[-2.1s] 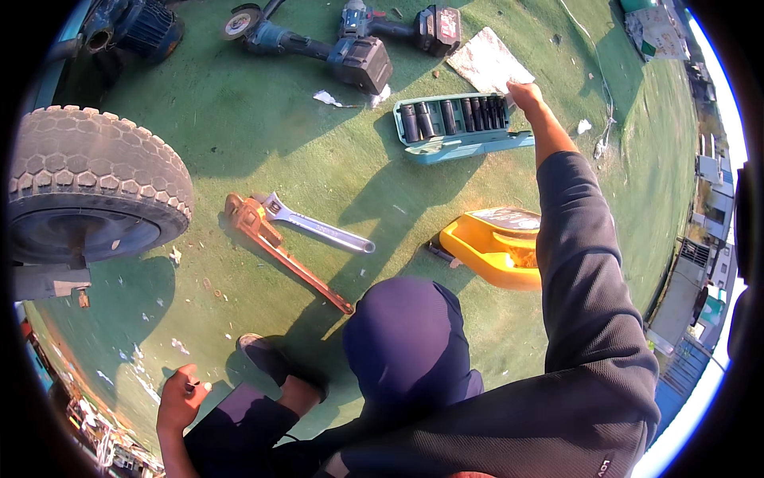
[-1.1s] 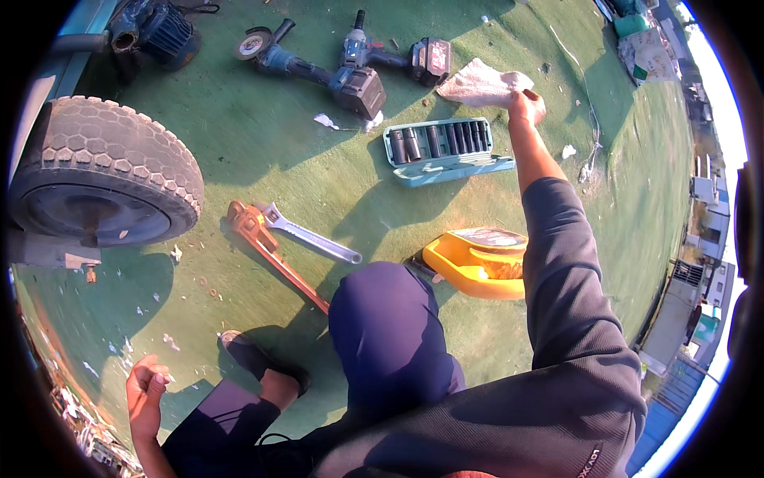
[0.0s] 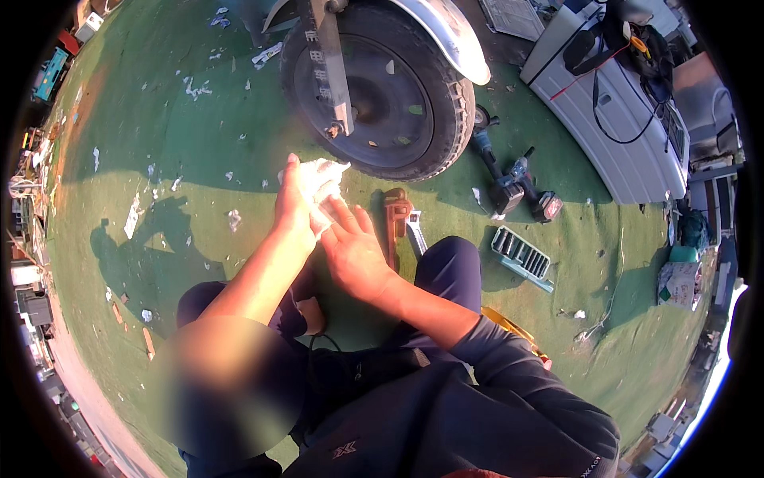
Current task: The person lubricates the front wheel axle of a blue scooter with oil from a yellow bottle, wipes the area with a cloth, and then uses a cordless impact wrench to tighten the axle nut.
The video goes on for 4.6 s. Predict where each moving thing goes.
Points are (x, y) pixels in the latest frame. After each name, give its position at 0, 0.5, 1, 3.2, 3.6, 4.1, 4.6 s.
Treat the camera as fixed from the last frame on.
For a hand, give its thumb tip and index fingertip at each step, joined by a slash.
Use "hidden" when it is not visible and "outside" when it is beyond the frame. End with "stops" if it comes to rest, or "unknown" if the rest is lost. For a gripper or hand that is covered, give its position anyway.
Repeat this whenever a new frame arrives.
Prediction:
white cloth rag: (321, 178) (322, 204) (332, 198) (361, 206) (356, 210) (353, 218) (349, 206)
left hand: (290, 156)/(322, 161) (291, 166)/(323, 181) (331, 171)/(337, 199) (362, 186)/(366, 192) (355, 185)/(357, 183) (356, 200)/(359, 192) (355, 187)/(359, 189)
right hand: (333, 247)/(314, 211) (323, 259)/(314, 244) (330, 249)/(331, 240) (372, 200)/(372, 207) (370, 205)/(372, 208) (363, 213)/(367, 217) (353, 226)/(362, 196)

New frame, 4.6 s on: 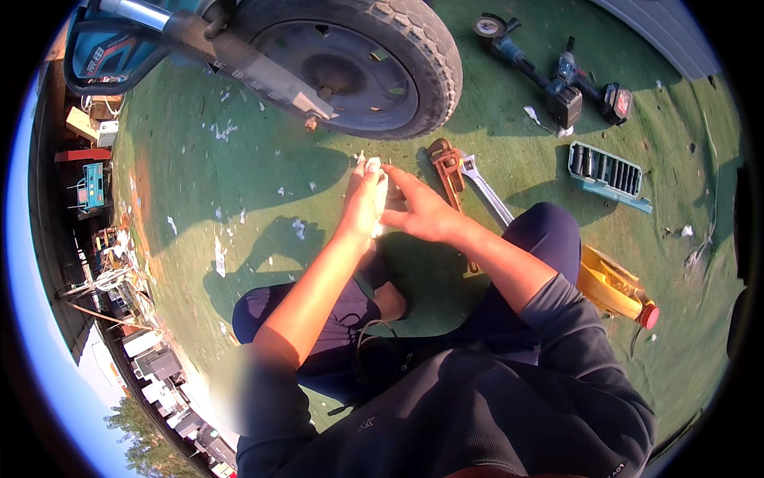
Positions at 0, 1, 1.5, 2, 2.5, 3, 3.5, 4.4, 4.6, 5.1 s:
white cloth rag: (376, 186) (377, 180) (363, 178) (372, 182) stops
rusty axle nut: (312, 123) (312, 123) (312, 123) (312, 123) (312, 123) (312, 123) (312, 123) (301, 130) (296, 135) (288, 135)
left hand: (370, 166)/(383, 164) (362, 173)/(369, 164) (339, 173)/(356, 160) (289, 102)/(261, 107) (298, 74)/(267, 76) (293, 79)/(260, 76) (271, 87)/(253, 85) (302, 135)/(298, 134) (301, 137)/(298, 137) (291, 140)/(288, 139)
right hand: (386, 207)/(386, 171) (386, 185)/(390, 160) (386, 223)/(368, 191) (423, 114)/(465, 90) (419, 102)/(457, 71) (414, 108)/(457, 77) (418, 102)/(454, 72) (411, 120)/(453, 83) (406, 135)/(446, 94) (397, 157)/(435, 117)

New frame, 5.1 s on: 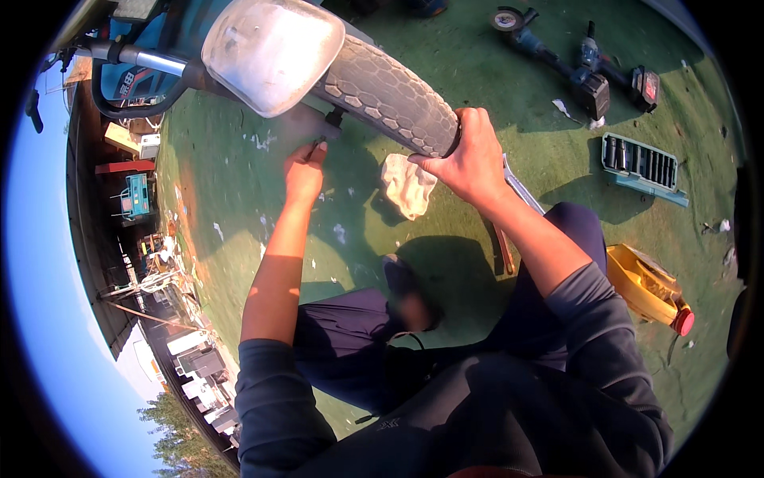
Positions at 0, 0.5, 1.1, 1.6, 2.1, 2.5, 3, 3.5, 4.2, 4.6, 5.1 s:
scooter front wheel with fork: (364, 90) (369, 87) (367, 93) (369, 81) (365, 76) (378, 78) (372, 70) stops
cordless impact wrench: (617, 74) (617, 74) (617, 74) (617, 74) (617, 74) (617, 74) (617, 74) (617, 74) (621, 70) (628, 90) (642, 65)
long slim black socket: (591, 29) (591, 29) (591, 29) (591, 29) (591, 29) (591, 29) (591, 29) (591, 29) (591, 29) (615, 50) (597, 33)
rusty axle nut: (320, 141) (322, 142) (318, 143) (322, 138) (337, 130) stops
left hand: (324, 146)/(322, 145) (326, 144)/(329, 148) (323, 150)/(322, 146) (328, 139)/(329, 147) (334, 127)/(349, 137) (316, 226)/(327, 215) (365, 366)/(364, 331) (364, 364)/(357, 326) (295, 325)/(291, 311) (280, 373)/(280, 374) (284, 408)/(285, 410)
right hand: (423, 159)/(458, 117) (425, 157)/(459, 117) (423, 166)/(456, 130) (433, 145)/(466, 106) (452, 110)/(477, 78) (463, 106)/(492, 92) (506, 179)/(518, 175) (499, 188)/(513, 188) (623, 71)/(632, 62) (623, 99)/(625, 84) (632, 51)/(636, 57)

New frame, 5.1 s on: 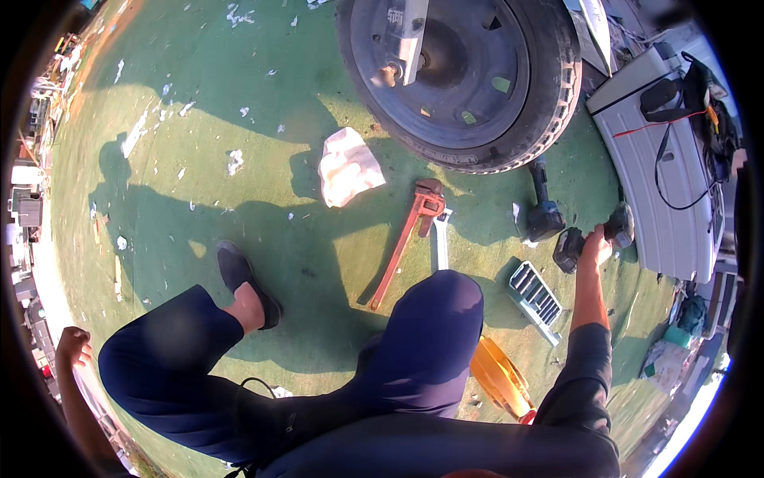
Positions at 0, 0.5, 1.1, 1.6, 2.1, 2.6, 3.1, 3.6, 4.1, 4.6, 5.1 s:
cordless impact wrench: (598, 239) (576, 265) (334, 306) outside outside (346, 355) (349, 315) (331, 299) (347, 296) (343, 303) (338, 323)
long slim black socket: (602, 204) (660, 179) (371, 227) outside outside (378, 269) (369, 229) (365, 220) (367, 211) (376, 230) (353, 234)
thick black impact socket: hidden hidden (464, 347) (464, 347) (443, 338) (415, 202) (366, 147) (370, 140) (375, 140) (385, 158) (388, 172)
left hand: (85, 328)/(86, 330) (259, 170)/(268, 146) (390, 184)/(388, 223) (466, 306)/(472, 293) (435, 331)/(433, 319) (418, 202)/(417, 225) (391, 164)/(392, 183) (393, 158)/(402, 181) (395, 150)/(396, 168) (397, 161)/(395, 177) (392, 180)/(389, 201)
right hand: (599, 226)/(597, 231) (613, 254)/(602, 229) (321, 302)/(352, 289) outside outside (323, 339)/(343, 334) (329, 297)/(340, 293) (315, 283)/(324, 276) (325, 277)/(330, 277) (323, 283)/(328, 283) (323, 300)/(334, 298)

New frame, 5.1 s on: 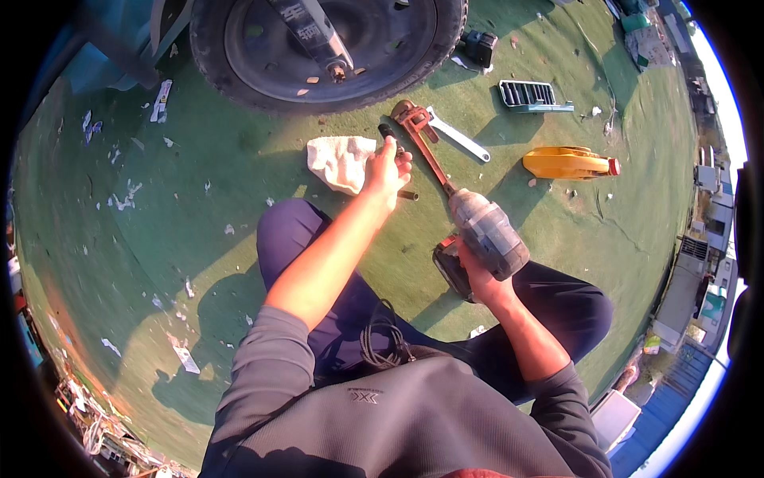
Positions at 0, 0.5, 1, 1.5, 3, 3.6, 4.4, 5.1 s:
cordless impact wrench: (483, 241) (462, 236) (459, 242) (461, 239) (391, 172) stops
thick black impact socket: (389, 135) (393, 151) (397, 157) (406, 153) (338, 77) (340, 79) (349, 81) (349, 79)
left hand: (384, 137)/(399, 151) (382, 153)/(407, 163) (402, 167)/(426, 172) (407, 169)/(435, 168) (310, 85)/(329, 99) (223, 69)/(216, 74) (253, 65)/(235, 59) (258, 72)/(238, 67)
right hand: (460, 243)/(462, 234) (436, 243)/(440, 228) (428, 247)/(434, 233) (424, 241)/(428, 219) (367, 177)/(367, 150) (366, 166)/(366, 184) (367, 170)/(373, 169) (362, 176)/(368, 161)

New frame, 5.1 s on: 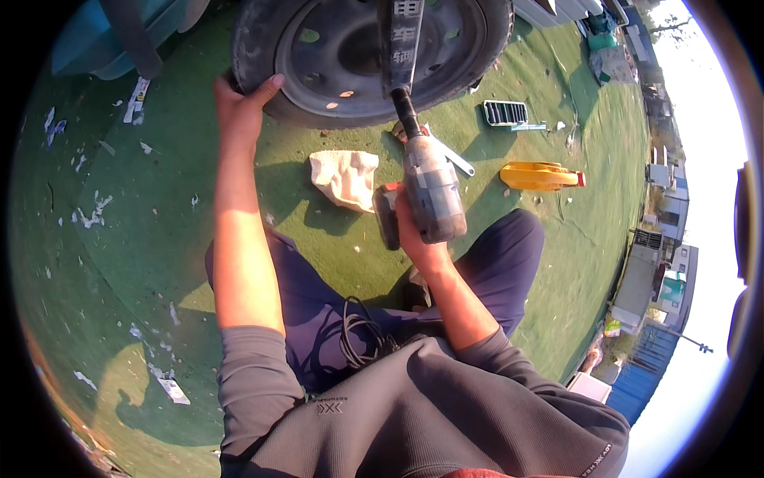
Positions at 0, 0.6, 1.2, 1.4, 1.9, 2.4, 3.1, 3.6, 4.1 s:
cordless impact wrench: (427, 196) (425, 194) (421, 193) (420, 193) (432, 238) (437, 230) (442, 239) (431, 214) (435, 186)
thick black impact socket: (403, 106) (401, 104) (399, 103) (400, 104) (407, 153) (393, 149) (412, 162) (422, 137) (422, 115)
left hand: (281, 77)/(249, 67) (281, 75)/(246, 67) (280, 74)/(250, 65) (281, 75)/(248, 64) (280, 71)/(250, 62) (271, 74)/(248, 61) (254, 79)/(211, 74) unknown
right hand: (393, 198)/(399, 184) (395, 194)/(400, 186) (387, 197)/(390, 191) (386, 196)/(390, 188) (403, 234)/(405, 227) (406, 234)/(409, 222) (421, 244)/(428, 225) (425, 228)/(428, 207) (424, 198)/(426, 178)

